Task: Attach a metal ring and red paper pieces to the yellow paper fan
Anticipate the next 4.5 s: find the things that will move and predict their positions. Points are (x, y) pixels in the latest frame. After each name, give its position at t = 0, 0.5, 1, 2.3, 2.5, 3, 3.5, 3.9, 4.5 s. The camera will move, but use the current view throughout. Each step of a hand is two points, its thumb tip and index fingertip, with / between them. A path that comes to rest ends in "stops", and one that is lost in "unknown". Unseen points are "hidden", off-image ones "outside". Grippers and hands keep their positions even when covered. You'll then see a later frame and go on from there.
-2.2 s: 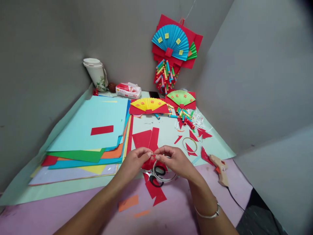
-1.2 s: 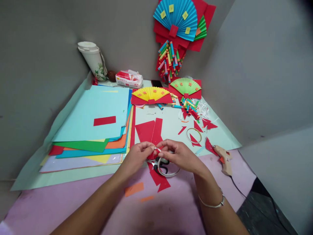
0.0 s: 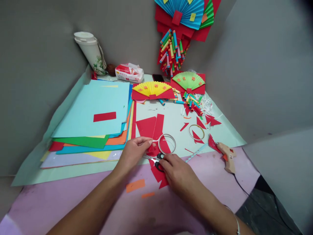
white double-sided tape roll: (167, 144) (164, 143) (163, 143) (163, 144) (163, 144) (163, 144) (163, 144) (162, 144) (160, 145)
black-handled scissors: (157, 160) (160, 168) (158, 174) (161, 164) (160, 163) (159, 163) (159, 163) (163, 163) (165, 138)
right hand: (165, 168)/(159, 167) (171, 172)/(164, 168) (174, 180)/(161, 174) (161, 171)/(158, 163) (161, 168)/(157, 161) (160, 168)/(157, 160) (158, 170)/(155, 161) (163, 168)/(161, 157) (167, 145)/(161, 142)

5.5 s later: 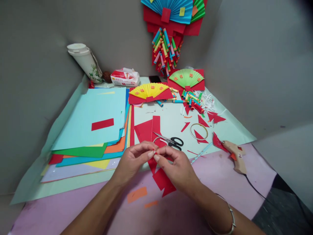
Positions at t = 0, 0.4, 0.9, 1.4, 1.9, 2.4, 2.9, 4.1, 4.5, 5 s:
tiny red paper piece: (155, 152) (155, 152) (157, 152) (155, 153) (153, 149) (156, 151) (156, 158) (149, 158) (149, 159) (149, 152)
left hand: (154, 152)/(155, 153) (154, 153)/(155, 151) (156, 153)/(157, 151) (154, 152)/(155, 152) (151, 149)/(152, 151) (154, 152)/(156, 151) (156, 159)/(156, 158) (143, 143)/(140, 148) (143, 142)/(141, 148) (147, 145)/(145, 150)
right hand: (156, 157)/(153, 158) (158, 156)/(154, 157) (159, 158)/(156, 158) (157, 157)/(153, 157) (161, 149)/(154, 154) (156, 156)/(154, 156) (158, 160)/(154, 157) (158, 160)/(153, 161) (156, 163)/(149, 161) (158, 160)/(150, 153)

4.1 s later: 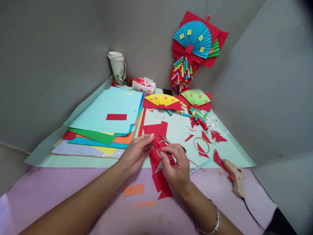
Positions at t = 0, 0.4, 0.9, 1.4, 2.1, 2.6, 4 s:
tiny red paper piece: (158, 150) (158, 151) (159, 145) (165, 145) (164, 147) (163, 148) (162, 150)
left hand: (155, 135)/(151, 140) (155, 135)/(152, 141) (158, 138)/(155, 143) (164, 145)/(163, 147) (164, 147)/(163, 150) (164, 150)/(163, 152) (163, 150)/(161, 154)
right hand: (165, 154)/(162, 152) (163, 157)/(157, 152) (165, 155)/(161, 145) (170, 145)/(164, 147) (167, 148)/(165, 149) (166, 151)/(163, 150) (166, 153)/(161, 152)

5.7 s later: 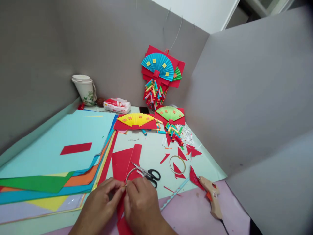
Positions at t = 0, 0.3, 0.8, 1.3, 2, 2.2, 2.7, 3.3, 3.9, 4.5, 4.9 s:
tiny red paper piece: (125, 186) (125, 184) (126, 187) (127, 188) (129, 188) (129, 188) (129, 189) stops

